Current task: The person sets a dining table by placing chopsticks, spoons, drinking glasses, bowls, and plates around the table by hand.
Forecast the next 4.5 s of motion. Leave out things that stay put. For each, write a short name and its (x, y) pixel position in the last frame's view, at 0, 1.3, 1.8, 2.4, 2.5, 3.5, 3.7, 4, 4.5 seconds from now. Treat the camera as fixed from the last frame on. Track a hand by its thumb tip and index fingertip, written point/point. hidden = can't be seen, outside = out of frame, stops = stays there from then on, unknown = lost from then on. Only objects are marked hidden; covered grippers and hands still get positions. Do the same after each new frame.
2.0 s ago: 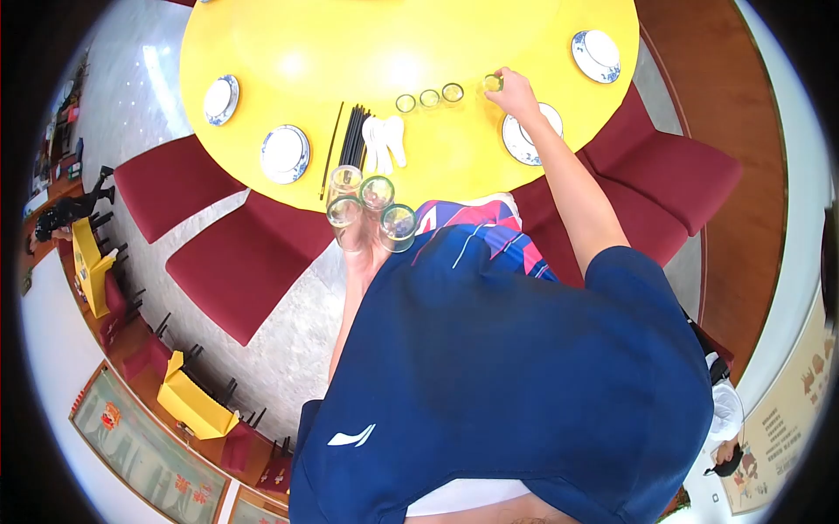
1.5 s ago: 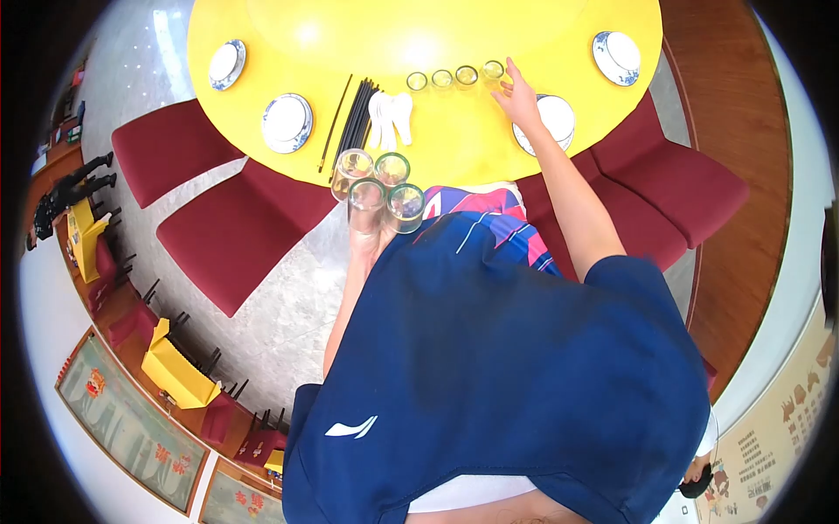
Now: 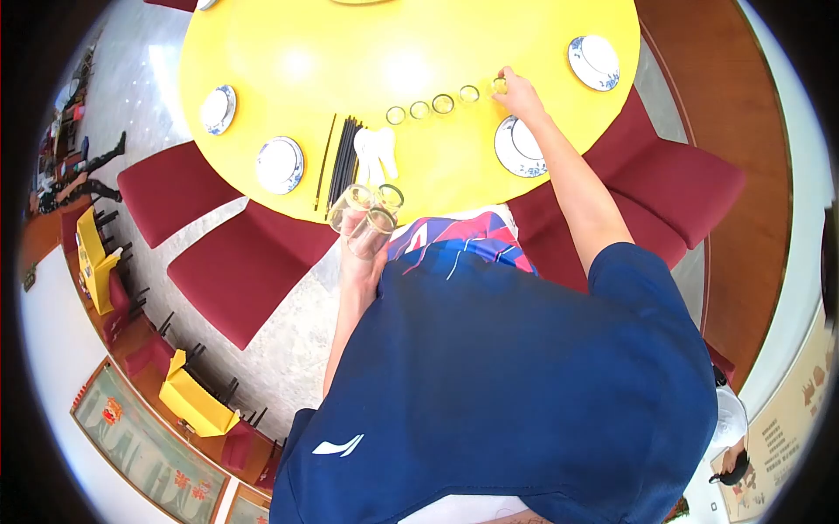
green-tinted drinking glass: (388, 199) (425, 148) (405, 136) (405, 136) (405, 136) (405, 136) (405, 136) (405, 136) (412, 133)
clear drinking glass: (351, 203) (357, 223) (347, 224) (413, 194) (447, 167) (438, 128) stops
green-tinted drinking glass: (375, 227) (374, 245) (367, 245) (393, 246) (381, 234) (422, 191) (447, 176) (482, 138) (464, 118)
left hand: (374, 214)/(369, 199) (376, 236)/(375, 226) (361, 234)/(365, 224) (402, 239)/(397, 204) (390, 228)/(380, 197) (413, 186)/(417, 170) (428, 180)/(435, 156) (407, 159)/(382, 146) (420, 138)/(402, 136)
right hand: (495, 95)/(501, 76) (417, 156)/(432, 137) (412, 166)/(425, 139) (419, 208)/(416, 183) (433, 177)/(444, 156) (417, 191)/(417, 181) (437, 179)/(441, 164) (471, 146)/(488, 127) (458, 130)/(477, 117)

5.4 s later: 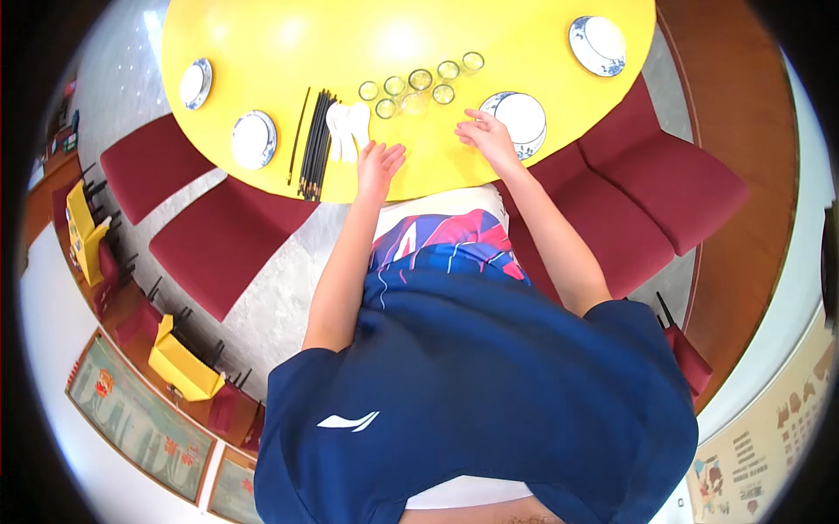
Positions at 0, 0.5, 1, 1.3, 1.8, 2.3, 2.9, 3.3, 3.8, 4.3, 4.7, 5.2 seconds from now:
white bowl with blue pattern: (519, 118) (519, 118) (519, 118) (519, 118) (519, 118) (519, 118) (522, 119) (469, 138) (439, 133) stops
white bowl with blue pattern: (252, 138) (252, 138) (252, 138) (252, 138) (252, 138) (252, 138) (252, 138) (252, 138) (252, 138) (252, 133) (268, 150) (382, 161)
left hand: (381, 145)/(374, 141) (361, 263)/(354, 256) (355, 307)/(364, 310) (355, 311)/(364, 314) (354, 321)/(364, 320) (355, 285)/(358, 280) (348, 276)/(346, 270) (334, 272)/(332, 266) (272, 210)/(285, 211) (245, 147)/(256, 153) (255, 166)/(259, 178) (371, 175)/(378, 186)
right hand: (465, 124)/(469, 110) (438, 235)/(435, 223) (431, 295)/(438, 283) (434, 303)/(441, 293) (438, 285)/(443, 281) (520, 169)/(512, 173) (525, 139)/(517, 144) (480, 157)/(475, 167) (448, 149)/(443, 160) (423, 205)/(428, 200) (456, 250)/(447, 247) (596, 125)/(585, 129)

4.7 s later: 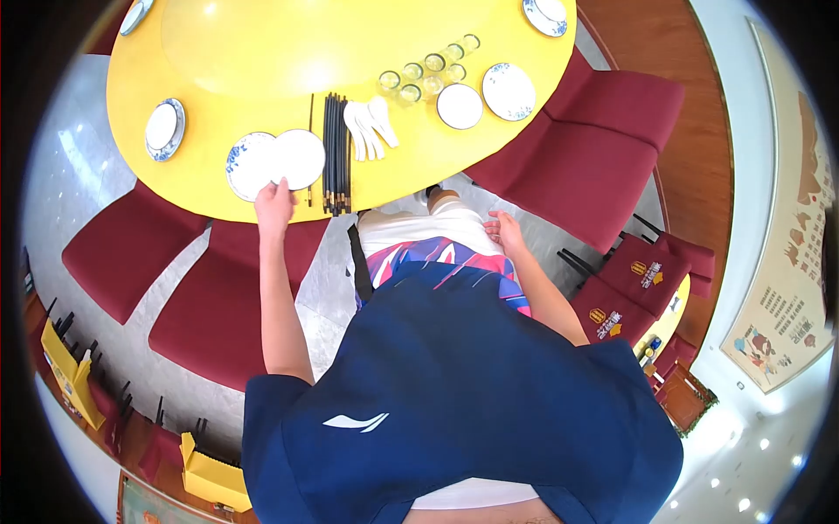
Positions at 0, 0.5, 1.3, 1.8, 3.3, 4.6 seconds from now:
white bowl with blue pattern: (296, 159) (421, 143) (431, 144) (408, 133) (418, 132) hidden
white bowl with blue pattern: (549, 8) (549, 8) (552, 15) (495, 105) (466, 105) (466, 105)
white bowl with blue pattern: (161, 127) (161, 127) (161, 127) (161, 127) (256, 119) (420, 128)
left hand: (284, 180)/(290, 195) (416, 157)/(423, 167) (432, 157)/(439, 165) (414, 144)/(421, 153) (263, 137)/(276, 145) (412, 143)/(421, 160)
right hand: (500, 211)/(488, 213) (571, 73)/(564, 78) (555, 27)/(552, 34) (513, 116)/(512, 128) (493, 194)/(486, 204) (529, 186)/(526, 188)

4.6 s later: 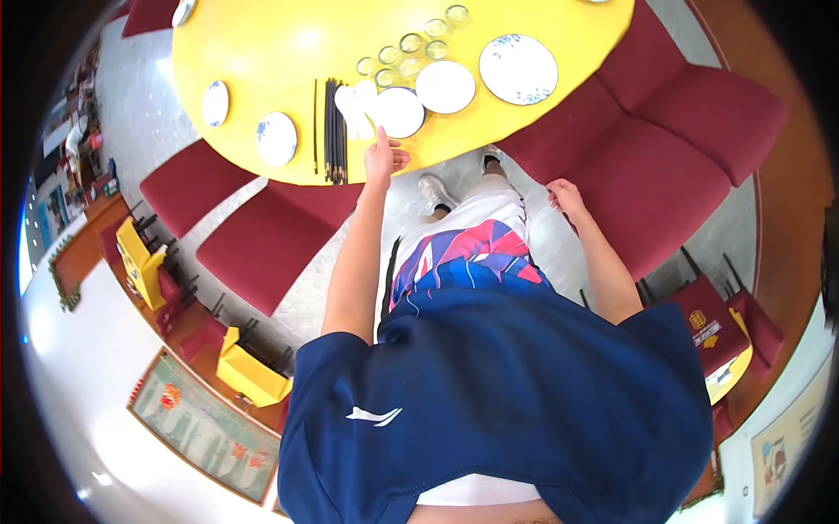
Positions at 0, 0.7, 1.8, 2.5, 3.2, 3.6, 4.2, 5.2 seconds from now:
white bowl with blue pattern: (182, 10) (182, 10) (182, 10) (182, 10) (182, 10) (182, 10) (177, 14) (121, 59)
left hand: (382, 129)/(398, 145) (350, 313)/(356, 310) (261, 311)/(262, 309) (179, 250)/(182, 246) (138, 152)/(141, 149) (133, 97)/(135, 97) (152, 1)/(153, 6) outside
right hand: (551, 185)/(548, 187) (413, 233)/(420, 242) (216, 261)/(214, 259) (192, 180)/(197, 178) (129, 111)/(133, 110) (147, 54)/(150, 56) (176, 21)/(174, 29) (127, 66)/(126, 66)

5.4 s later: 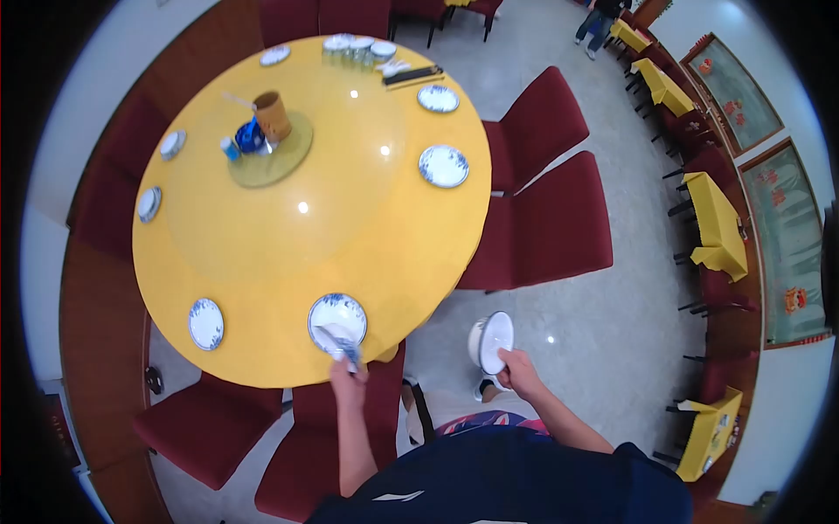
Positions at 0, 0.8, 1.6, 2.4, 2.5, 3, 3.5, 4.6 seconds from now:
white bowl with blue pattern: (493, 342) (657, 267) (625, 132) (556, 22) (545, 16) outside (407, 2) (359, 43)
white bowl with blue pattern: (337, 346) (617, 241) (596, 116) (510, 30) (502, 23) (471, 25) (401, 38) (381, 47)
left hand: (342, 355)/(347, 361) (619, 246)/(617, 257) (598, 119)/(601, 126) (516, 35)/(521, 39) (507, 26)/(511, 32) (479, 27)/(482, 33) (408, 39)/(414, 40) (386, 47)/(396, 50)
right hand: (502, 351)/(501, 371) (661, 272)/(658, 285) (633, 133)/(637, 143) (560, 23)/(564, 29) (548, 16)/(553, 22) outside outside/(418, 1) (359, 37)/(366, 38)

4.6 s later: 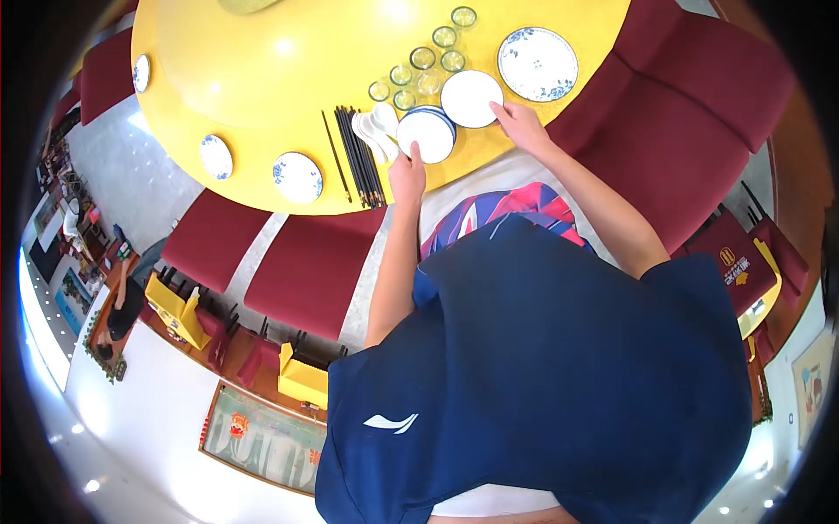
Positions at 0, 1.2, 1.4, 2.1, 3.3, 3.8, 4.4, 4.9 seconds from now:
left hand: (414, 144)/(414, 161) (589, 228)/(576, 231) (662, 233)/(646, 234) (765, 103)/(761, 114) unknown
right hand: (491, 105)/(500, 122) (624, 267)/(620, 270) (632, 277)/(629, 280) (747, 232)/(746, 234) unknown

